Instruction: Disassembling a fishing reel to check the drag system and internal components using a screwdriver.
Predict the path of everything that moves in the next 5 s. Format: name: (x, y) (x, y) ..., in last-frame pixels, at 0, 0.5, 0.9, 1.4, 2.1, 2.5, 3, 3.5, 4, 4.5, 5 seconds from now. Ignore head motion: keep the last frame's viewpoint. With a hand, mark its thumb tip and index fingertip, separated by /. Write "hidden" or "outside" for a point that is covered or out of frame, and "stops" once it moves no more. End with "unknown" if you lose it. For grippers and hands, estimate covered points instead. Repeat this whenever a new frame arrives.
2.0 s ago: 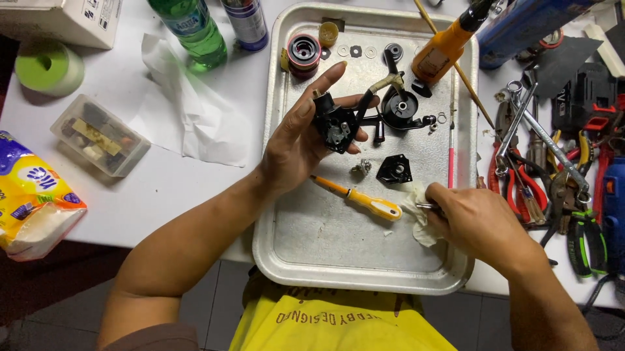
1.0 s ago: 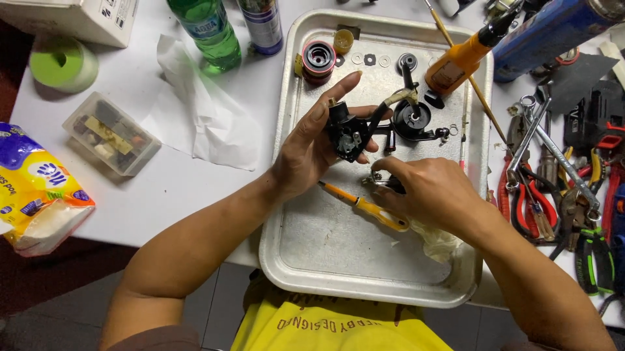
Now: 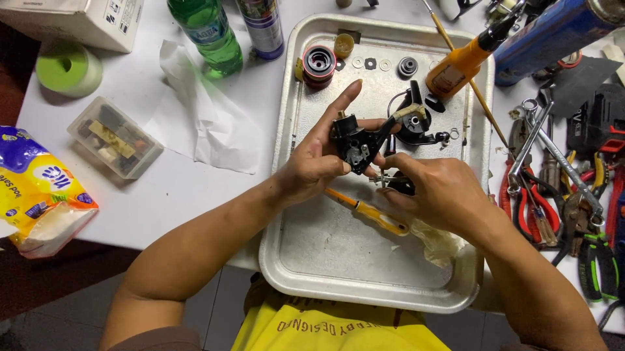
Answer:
metal tweezers: (396, 180) (408, 176) (437, 176) (440, 175) (395, 159) (383, 158) (409, 156) (396, 165) (395, 165) (384, 161) (386, 158)
silver drive gear: (383, 179) (392, 177) (413, 177) (417, 175) (376, 157) (375, 154) (374, 152) (375, 151) (375, 152) (373, 155) (367, 153)
left hand: (347, 170)/(356, 85) (350, 162)/(352, 83) (344, 168)/(354, 87) (347, 166)/(350, 85) (350, 182)/(365, 96) (352, 184)/(366, 95) (348, 180)/(363, 95) (348, 181)/(361, 95) stops
right hand: (383, 194)/(380, 162) (391, 192)/(398, 165) (410, 195)/(423, 165) (412, 194)/(426, 161) (380, 173)/(376, 125) (375, 170)/(378, 125) (383, 173)/(401, 136) (382, 161)/(391, 148) (384, 162)/(390, 150) (388, 164)/(399, 159) (374, 160)/(379, 143)

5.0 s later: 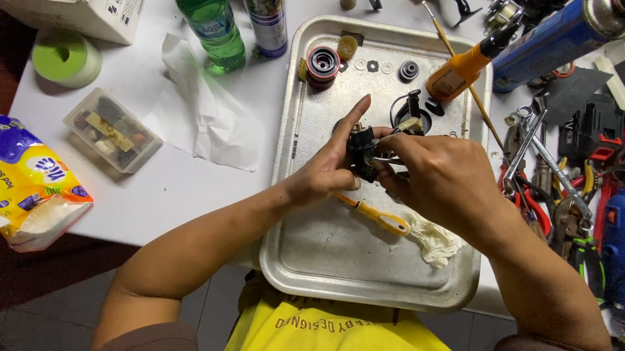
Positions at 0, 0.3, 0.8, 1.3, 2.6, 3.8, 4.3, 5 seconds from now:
black fishing reel body: (362, 152) (357, 144) (357, 147) (356, 148) (353, 144) (366, 163) (369, 173) (376, 167)
metal tweezers: (390, 160) (400, 152) (457, 196) (437, 224) (432, 232) (446, 228) stops
silver drive gear: (372, 154) (364, 148) (360, 148) (356, 150) hidden hidden hidden (380, 172)
left hand: (354, 185)/(367, 97) (356, 162)/(365, 97) (363, 147)/(369, 99) (351, 139)/(372, 97) (360, 153)/(356, 125) (371, 177)/(381, 132) (377, 194)/(387, 149) (361, 154)/(396, 130)
right hand: (377, 161)/(383, 145) (378, 158)/(377, 132) (434, 214)/(441, 189) (430, 231)/(440, 230) (419, 243)/(430, 224) (455, 162)/(457, 154) (433, 182)/(427, 171) (446, 168)/(434, 178)

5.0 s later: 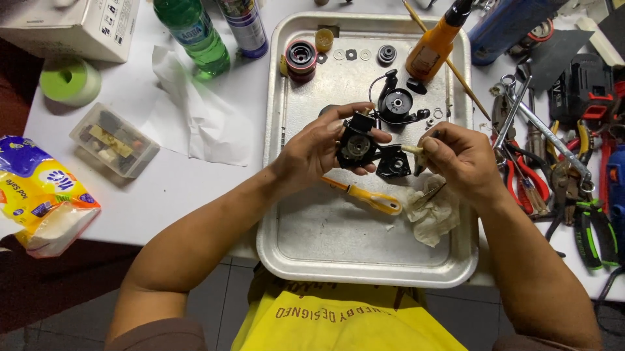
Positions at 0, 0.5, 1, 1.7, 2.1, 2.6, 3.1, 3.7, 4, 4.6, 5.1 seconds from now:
black fishing reel body: (356, 144) (355, 139) (346, 123) (343, 123) (342, 124) (342, 122) (342, 128) (337, 126) (340, 127) stops
metal tweezers: (429, 195) (429, 195) (424, 205) (435, 186) (443, 174) (459, 150) (382, 145) (369, 146) stops
silver drive gear: (357, 146) (355, 140) (345, 123) (343, 123) (342, 123) (342, 121) (343, 127) (340, 126) (342, 128) stops
left hand: (335, 129)/(370, 106) (339, 118)/(370, 112) (322, 101)/(354, 91) (320, 101)/(356, 92) (319, 103)/(354, 96) (323, 106)/(355, 91) (322, 108)/(358, 95) (324, 127)/(351, 92) (327, 128)/(354, 94) (329, 130)/(354, 97) (332, 133)/(359, 99)
right hand: (426, 139)/(417, 150) (429, 151)/(438, 143) (415, 218)/(413, 209) (433, 198)/(416, 176) (438, 184)/(423, 170) (439, 154)/(431, 144) (385, 157)/(384, 138) (364, 161)/(371, 137) (364, 160)/(368, 136) (362, 152)/(371, 141) (364, 156)/(373, 142)

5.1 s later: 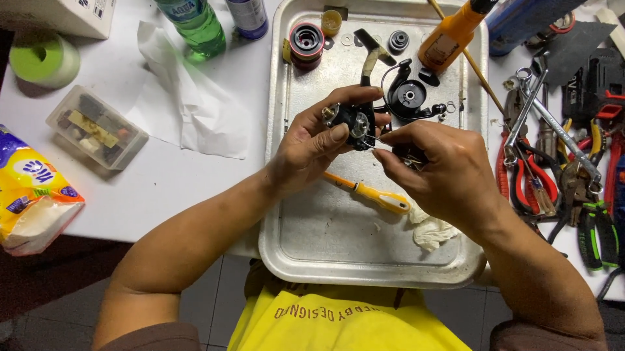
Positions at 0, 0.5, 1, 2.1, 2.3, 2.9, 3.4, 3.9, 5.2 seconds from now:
black fishing reel body: (356, 125) (356, 127) (359, 131) (345, 119) (345, 119) (344, 120) (345, 120) (346, 125) (360, 156)
metal tweezers: (387, 146) (392, 146) (404, 150) (378, 155) (373, 161) (367, 158) (374, 157) (390, 184) (385, 192)
silver drive gear: (359, 125) (359, 127) (363, 132) (344, 119) (344, 118) (343, 120) (344, 120) (345, 126) (356, 159)
small metal slider block: (362, 142) (366, 145) (370, 151) (359, 155) (355, 162) (357, 160) (364, 157) (364, 157) hidden
left hand: (346, 131)/(375, 93) (343, 126)/(375, 92) (347, 126)/(379, 97) (330, 103)/(351, 64) (329, 102)/(352, 64) (326, 104)/(353, 66) (324, 103)/(354, 65) (334, 110)/(353, 67) (368, 136)/(386, 111)
right hand: (375, 154)/(385, 139) (382, 159)/(388, 141) (393, 162)/(393, 149) (377, 166)/(383, 159) (370, 170)/(374, 164) (373, 163)/(375, 165) (380, 159)/(388, 162) (394, 189)/(417, 189) (393, 131)/(393, 159)

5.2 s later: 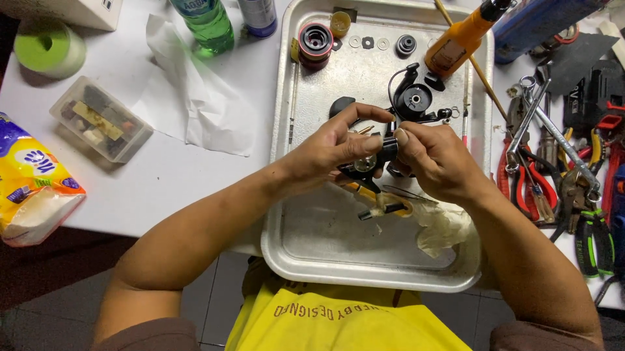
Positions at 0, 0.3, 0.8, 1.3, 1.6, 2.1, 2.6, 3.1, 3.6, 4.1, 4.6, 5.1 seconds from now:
left hand: (378, 138)/(395, 114) (368, 120)/(391, 116) (371, 125)/(392, 122) (369, 123)/(392, 126) (366, 119)/(390, 121) (361, 116)/(390, 120) (354, 118)/(389, 120) (356, 117)/(392, 118) (356, 116)/(392, 118) (355, 114)/(392, 118) (352, 105)/(395, 118) (351, 101)/(390, 121)
right hand: (400, 135)/(398, 162) (401, 150)/(389, 145) (388, 165)/(394, 150) (384, 169)/(391, 159) (382, 171)/(390, 166) (385, 166)/(395, 152) (381, 172)/(395, 171) (382, 169)/(389, 157) (382, 167)/(392, 163) (384, 168)/(396, 150) (380, 166)/(392, 164) (382, 164)/(390, 156)

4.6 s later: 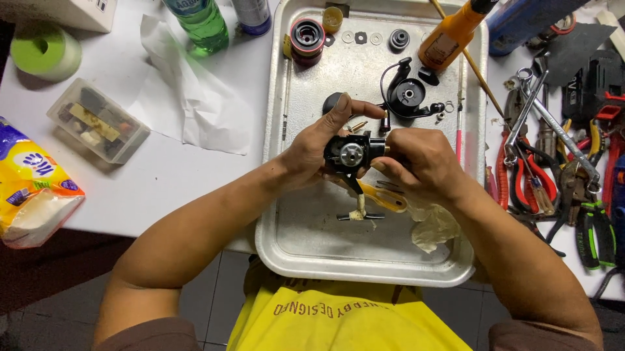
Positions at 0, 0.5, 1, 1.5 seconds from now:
right hand: (375, 161)/(387, 159) (377, 160)/(385, 151) (378, 156)/(388, 139) (379, 160)/(389, 157)

